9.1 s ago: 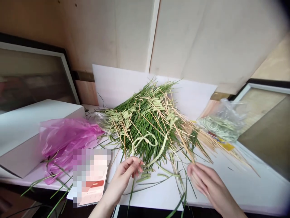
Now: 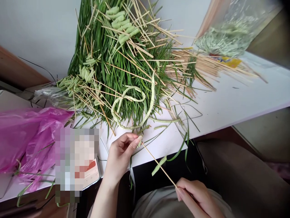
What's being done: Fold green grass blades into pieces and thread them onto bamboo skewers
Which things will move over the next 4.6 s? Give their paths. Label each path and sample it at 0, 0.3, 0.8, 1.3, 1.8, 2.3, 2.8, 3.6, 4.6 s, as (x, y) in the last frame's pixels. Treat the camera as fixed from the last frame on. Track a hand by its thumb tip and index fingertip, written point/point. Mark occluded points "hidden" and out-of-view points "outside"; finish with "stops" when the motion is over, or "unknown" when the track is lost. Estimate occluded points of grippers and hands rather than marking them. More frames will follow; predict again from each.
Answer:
bamboo skewer: (163, 166) (161, 167) (161, 168) (162, 168) (161, 159) (182, 128) (181, 125) (182, 120) (177, 119)
short pale green piece: (161, 164) (159, 166) (159, 165) (160, 166) (158, 155) (175, 119) (173, 117) (174, 114) (170, 115)
short pale green piece: (140, 141) (140, 141) (142, 140) (145, 142) (154, 150) (173, 116) (170, 116) (171, 113) (168, 114)
left hand: (141, 138)/(139, 139) (142, 139)/(139, 140) (142, 141)/(139, 143) (147, 143)/(143, 146) (155, 145)/(150, 150) (152, 122)/(157, 119) (154, 127)/(156, 129) (154, 121)/(156, 123) (155, 93)/(153, 94)

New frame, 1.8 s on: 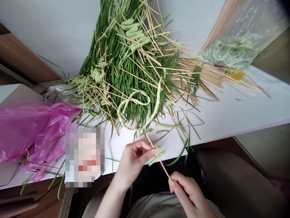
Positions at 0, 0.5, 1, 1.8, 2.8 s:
bamboo skewer: (161, 162) (184, 133) (183, 130) (184, 126) (180, 124)
short pale green piece: (158, 157) (178, 124) (176, 122) (177, 120) (173, 120)
short pale green piece: (156, 151) (176, 121) (174, 121) (175, 118) (171, 119)
left hand: (157, 147)/(151, 151) (156, 125)/(160, 123) (156, 130)/(158, 132) (158, 125)/(159, 127) (161, 98)/(159, 99)
right hand: (172, 179)/(175, 196) (193, 144)/(191, 159) (197, 138)/(196, 152) (196, 133)/(193, 146) (191, 130)/(195, 143)

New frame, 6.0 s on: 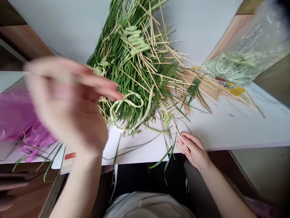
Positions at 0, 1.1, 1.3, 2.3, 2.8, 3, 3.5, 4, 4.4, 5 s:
long pale green stalk: hidden hidden (144, 95) outside outside outside (98, 65) (126, 99) stops

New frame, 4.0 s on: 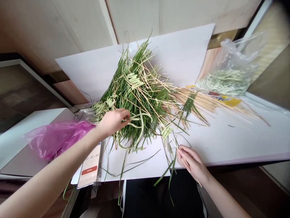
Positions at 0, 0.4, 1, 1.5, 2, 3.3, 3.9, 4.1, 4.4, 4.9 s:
bamboo skewer: (174, 144) (174, 145) (174, 146) (171, 147) (165, 151) (164, 151) (164, 153) (164, 153) (165, 151) (167, 152)
short pale green piece: (168, 133) (167, 134) (167, 135) (163, 138) (159, 145) (158, 146) (158, 149) (159, 150) (160, 148) (163, 148)
short pale green piece: (166, 131) (165, 132) (165, 133) (162, 136) (156, 143) (156, 144) (156, 148) (157, 148) (158, 147) (160, 146)
short pale green piece: (164, 130) (164, 130) (164, 131) (160, 134) (155, 141) (154, 143) (154, 146) (155, 147) (156, 145) (159, 145)
short pale green piece: hidden hidden (138, 151) (140, 132) (143, 126) (143, 128) (143, 137) (144, 136) (145, 133) (147, 132)
left hand: (129, 119)/(128, 120) (131, 147)/(133, 147) (138, 153)/(139, 152) (143, 136)/(139, 134) (144, 127)/(143, 128) (145, 130)/(142, 131) (145, 137)/(141, 137) (146, 137)/(141, 138) (146, 134)/(144, 136) (148, 134)/(144, 134)
right hand: (178, 149)/(181, 160) (178, 149)/(181, 161) (178, 149)/(180, 161) (176, 151)/(179, 163) (172, 155)/(178, 167) (172, 155)/(180, 167) (172, 158)/(181, 169) (173, 158)/(181, 170) (174, 157)/(180, 170) (175, 159)/(182, 171)

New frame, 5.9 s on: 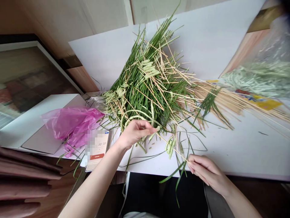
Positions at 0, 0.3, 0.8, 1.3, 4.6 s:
short pale green piece: (158, 129) (156, 130) (169, 142) (171, 142) hidden
right hand: (190, 160)/(195, 174) (186, 160)/(195, 174) (189, 159)/(197, 174) (193, 159)/(200, 173) (221, 106)/(227, 110)

